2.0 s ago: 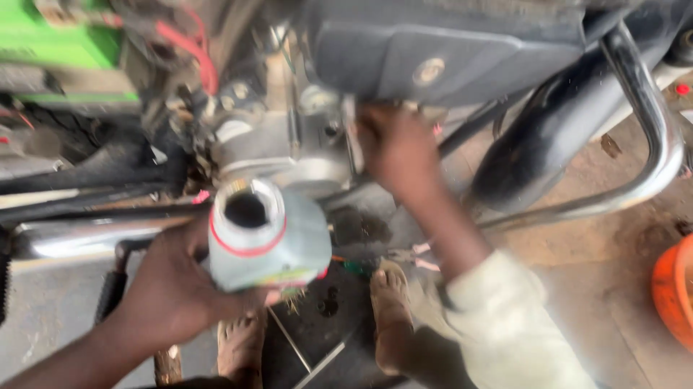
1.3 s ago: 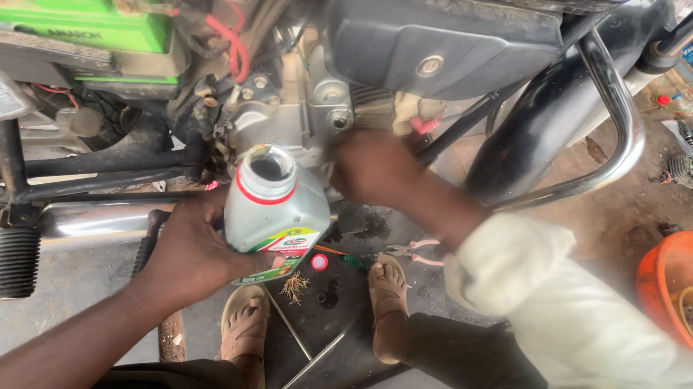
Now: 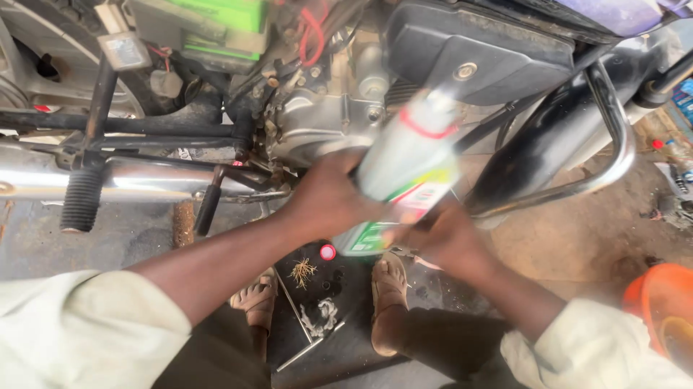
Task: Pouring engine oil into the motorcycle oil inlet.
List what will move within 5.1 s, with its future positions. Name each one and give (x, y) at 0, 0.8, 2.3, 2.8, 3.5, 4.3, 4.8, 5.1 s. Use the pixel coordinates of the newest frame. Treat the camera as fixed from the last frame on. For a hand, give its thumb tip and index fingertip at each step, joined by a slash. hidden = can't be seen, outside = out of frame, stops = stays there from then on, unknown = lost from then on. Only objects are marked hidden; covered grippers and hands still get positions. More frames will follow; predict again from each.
grey engine oil bottle with red neck ring: (401, 178) (438, 195) (424, 151) (423, 149) (423, 147) (423, 144) stops
left hand: (401, 222)/(388, 176) (384, 187)/(375, 180) (393, 135)/(403, 143) stops
right hand: (389, 241)/(392, 212) (445, 228)/(447, 194) (425, 174)/(445, 139) (431, 175)/(451, 137) (432, 176)/(454, 133) (435, 172)/(452, 132) (437, 174)/(455, 129) (438, 172)/(456, 126)

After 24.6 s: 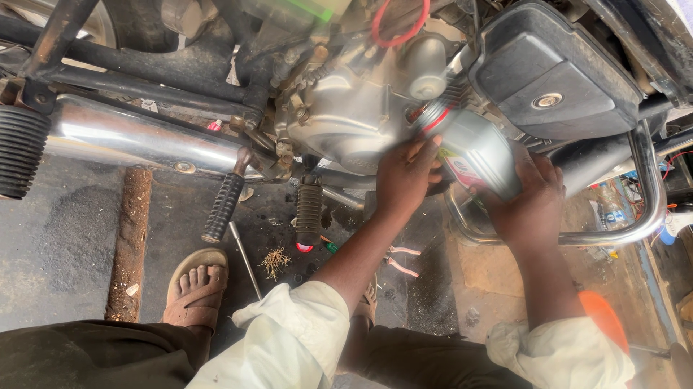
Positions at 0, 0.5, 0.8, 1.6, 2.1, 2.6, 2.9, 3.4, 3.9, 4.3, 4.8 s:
grey engine oil bottle with red neck ring: (472, 150) (470, 152) (465, 148) (480, 151) (481, 149) (482, 148) (484, 149) (484, 152) (491, 156) stops
right hand: (475, 190)/(509, 143) (476, 186)/(507, 141) (471, 188)/(503, 140) (484, 190)/(525, 147) (484, 190)/(526, 143) (486, 191)/(526, 143) (488, 189)/(532, 144) (493, 194)/(536, 152) (499, 196)/(545, 154) (497, 196)/(542, 153) (496, 197)/(539, 153)

